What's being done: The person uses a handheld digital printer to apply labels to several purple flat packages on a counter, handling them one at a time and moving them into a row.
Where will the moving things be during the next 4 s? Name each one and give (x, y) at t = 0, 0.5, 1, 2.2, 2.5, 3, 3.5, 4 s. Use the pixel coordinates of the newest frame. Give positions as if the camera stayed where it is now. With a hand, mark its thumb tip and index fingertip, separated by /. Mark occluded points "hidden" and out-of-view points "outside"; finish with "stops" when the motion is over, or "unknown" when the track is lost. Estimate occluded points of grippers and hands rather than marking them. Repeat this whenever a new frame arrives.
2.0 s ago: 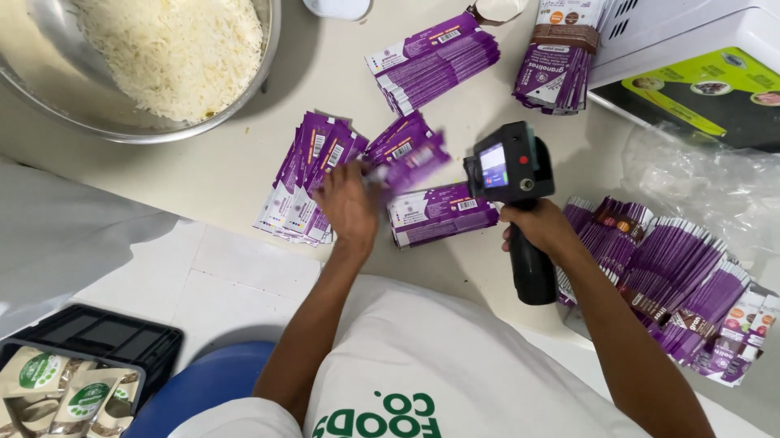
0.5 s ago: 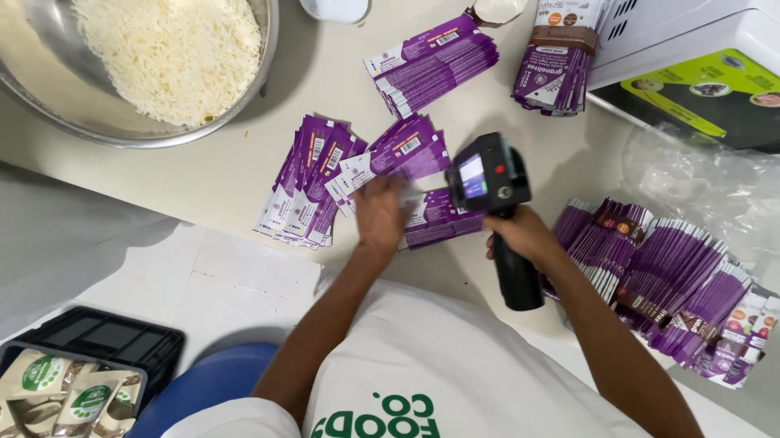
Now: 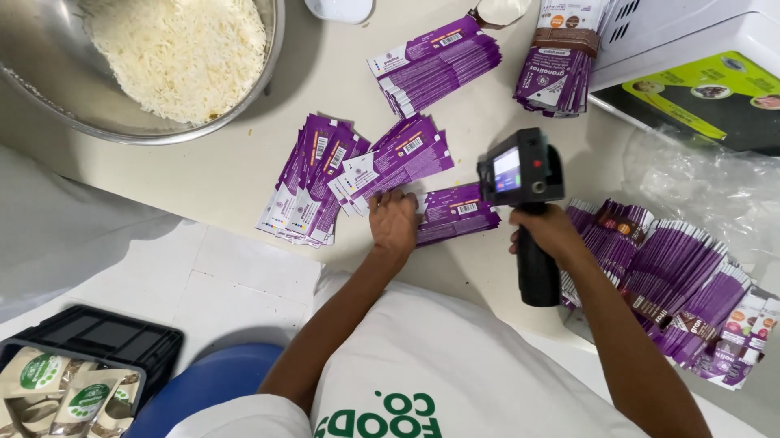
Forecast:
black handheld printer: (526, 186) (539, 185) (489, 197) (473, 205) (527, 185) (526, 190) (506, 197) (532, 191)
purple flat package: (442, 209) (437, 200) (390, 160) hidden hidden hidden hidden hidden
purple flat package: hidden hidden hidden (439, 210) (439, 210) (414, 165) (396, 158) (396, 158)
left hand: (421, 219)/(412, 209) (409, 212)/(405, 208) (416, 216)/(411, 206) (421, 220)/(415, 207) (421, 215)/(414, 203) (387, 184)/(380, 165) (423, 218)/(416, 207) (419, 210)/(417, 209)
right hand: (502, 218)/(512, 225) (514, 217)/(520, 223) (474, 227)/(482, 231) (460, 235)/(468, 238) (505, 218)/(512, 223) (507, 225)/(509, 226) (488, 225)/(495, 230) (512, 224)/(516, 228)

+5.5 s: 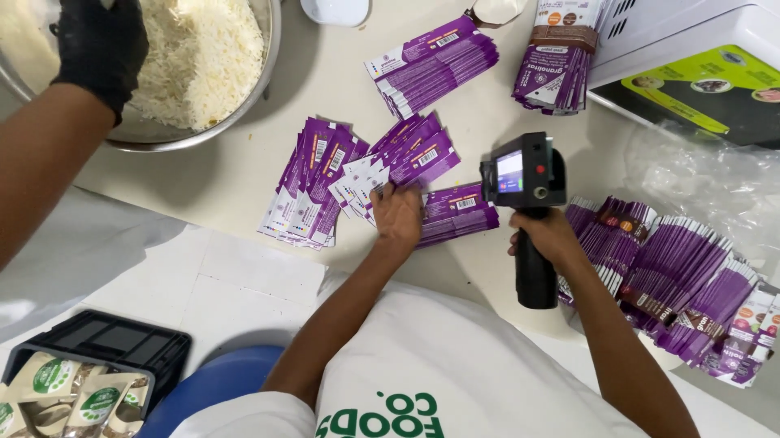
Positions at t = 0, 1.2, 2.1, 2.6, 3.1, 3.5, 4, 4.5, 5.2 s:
black handheld printer: (528, 189) (544, 199) (481, 205) (519, 192) (498, 199) (480, 207) (512, 193) stops
bunch of purple flat packages: (390, 161) (419, 172) (319, 178) stops
purple flat package: hidden hidden (435, 215) (419, 181) (389, 175) (389, 175) hidden hidden hidden
purple flat package: hidden hidden hidden hidden hidden (434, 218) (398, 175) (388, 172) (388, 172)
left hand: (415, 205)/(416, 200) (414, 189)/(406, 172) (425, 222)/(417, 203) (386, 198)/(373, 172) (419, 221)/(414, 209) (421, 223)/(413, 212) (387, 201)/(373, 182) (418, 222)/(415, 218) (422, 212)/(413, 205)
right hand: (506, 221)/(511, 226) (520, 232)/(523, 237) (467, 234)/(477, 237) (499, 224)/(506, 227) (482, 228)/(492, 231) (469, 237)/(480, 240) (491, 226)/(498, 231) (496, 226)/(503, 229) (497, 223)/(505, 224)

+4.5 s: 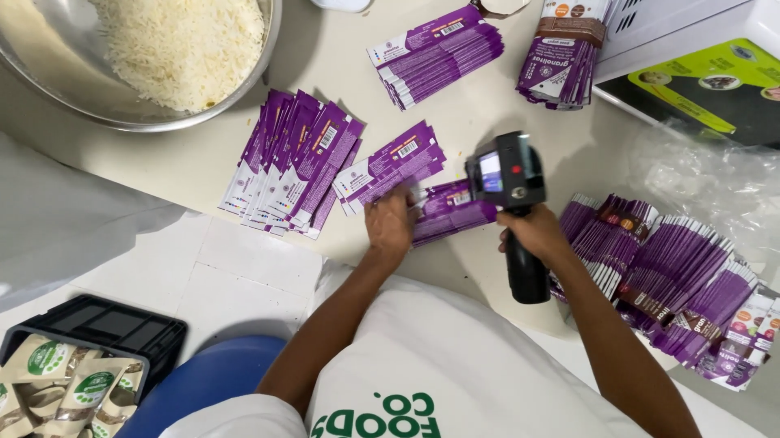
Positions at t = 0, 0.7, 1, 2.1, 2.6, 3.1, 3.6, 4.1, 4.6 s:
black handheld printer: (511, 187) (515, 183) (492, 195) (508, 188) (475, 203) (488, 200) (530, 192) (496, 202) (547, 195)
purple flat package: hidden hidden hidden hidden hidden (437, 209) (427, 185) (395, 159) (395, 159)
left hand: (417, 214)/(413, 209) (421, 204)/(412, 196) (409, 209)/(402, 196) (415, 208)/(412, 197) (417, 216)/(409, 204) (425, 216)/(416, 199) (400, 202)/(394, 196) (420, 220)/(413, 212) (415, 218)/(411, 211)
right hand: (495, 218)/(502, 222) (496, 215)/(504, 217) (478, 226)/(487, 229) (491, 216)/(499, 220) (464, 232)/(474, 233) (477, 229)/(484, 235) (508, 222)/(512, 228) (485, 231)/(492, 234) (524, 226)/(525, 235)

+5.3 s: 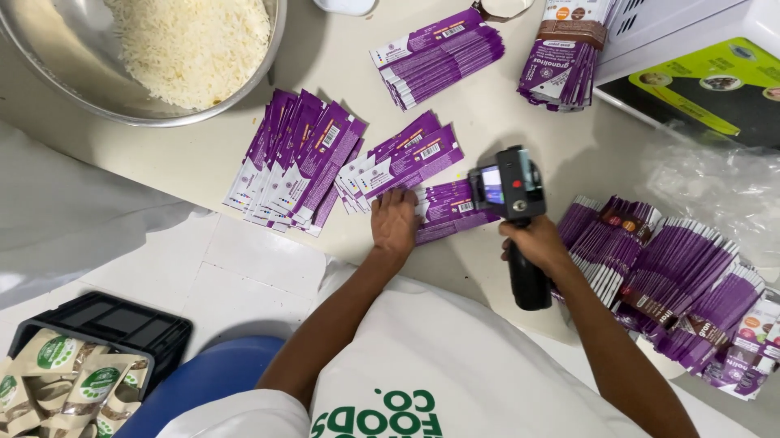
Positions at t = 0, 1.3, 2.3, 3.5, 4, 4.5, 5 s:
black handheld printer: (513, 200) (540, 200) (483, 213) (537, 204) (484, 208) (522, 191) (494, 205)
purple flat package: hidden (430, 186) (409, 178) hidden hidden hidden hidden
bunch of purple flat packages: (396, 159) (396, 159) (396, 159) (339, 154) (332, 170) stops
left hand: (421, 218)/(414, 204) (407, 206)/(402, 200) (424, 225)/(416, 210) (338, 172)/(312, 150) (424, 218)/(417, 204) (420, 219)/(415, 206) (415, 203)/(407, 194)
right hand: (498, 227)/(504, 231) (516, 233)/(518, 244) (473, 240)/(483, 246) (515, 235)/(519, 239) (470, 235)/(478, 242) (503, 221)/(509, 224) (481, 236)/(488, 241)

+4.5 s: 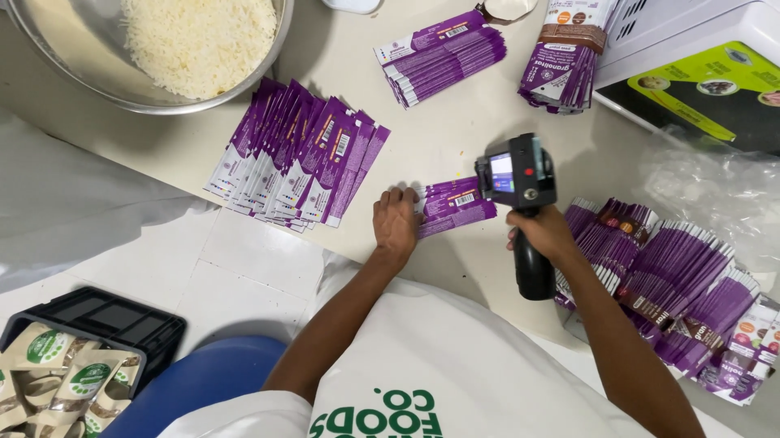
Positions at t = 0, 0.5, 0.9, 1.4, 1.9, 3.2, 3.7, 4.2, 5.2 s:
black handheld printer: (522, 189) (493, 202) (512, 197) (472, 200) (539, 187) (477, 203) (518, 198) (508, 198) (530, 191)
purple flat package: hidden hidden hidden hidden hidden (434, 208) (420, 163) (395, 152) hidden
bunch of purple flat packages: hidden hidden hidden hidden hidden hidden hidden (390, 152) (407, 149)
left hand: (420, 217)/(414, 203) (415, 200)/(407, 190) (420, 211)/(416, 202) (418, 210)/(412, 197) (415, 209)/(412, 198) (418, 211)/(412, 199) (383, 180)/(372, 162) (418, 207)/(417, 196) (400, 166)/(376, 128)
right hand: (502, 217)/(508, 221) (480, 232)/(487, 238) (494, 222)/(501, 231) (459, 227)/(468, 230) (514, 215)/(517, 220) (465, 229)/(472, 235) (498, 222)/(499, 233) (493, 221)/(501, 227) (509, 216)/(512, 221)

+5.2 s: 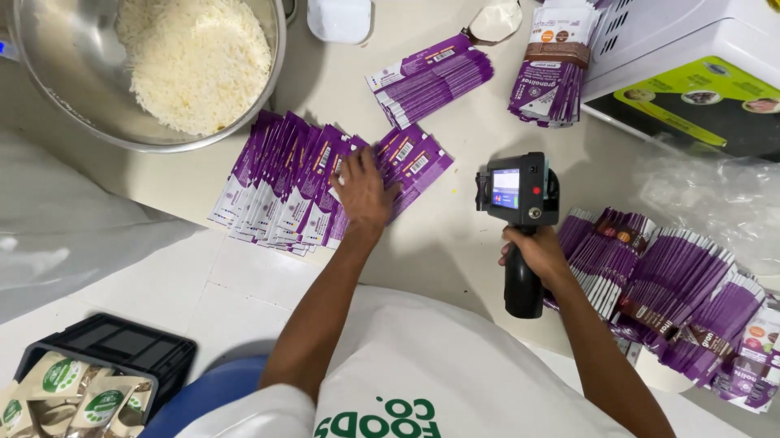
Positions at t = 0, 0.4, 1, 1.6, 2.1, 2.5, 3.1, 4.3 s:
black handheld printer: (520, 207) (512, 204) (522, 189) (544, 185) (568, 214) (569, 230) (562, 222) (473, 176)
stack of purple flat packages: (431, 79) (431, 79) (439, 79) (456, 112) (447, 194) (444, 198) (439, 190) (424, 192)
bunch of purple flat packages: (400, 170) (399, 187) (359, 193) stops
left hand: (394, 187)/(369, 152) (399, 202)/(387, 184) (397, 60)/(390, 45) (448, 140)/(436, 104) (450, 236)/(439, 158) (443, 234)/(443, 165) (431, 226)/(445, 161) (414, 204)/(405, 180)
right hand: (502, 232)/(506, 237) (491, 229)/(497, 236) (501, 217)/(501, 222) (518, 209)/(518, 211) (532, 237)/(532, 237) (532, 255)/(533, 252) (527, 247)/(526, 245) (457, 205)/(466, 210)

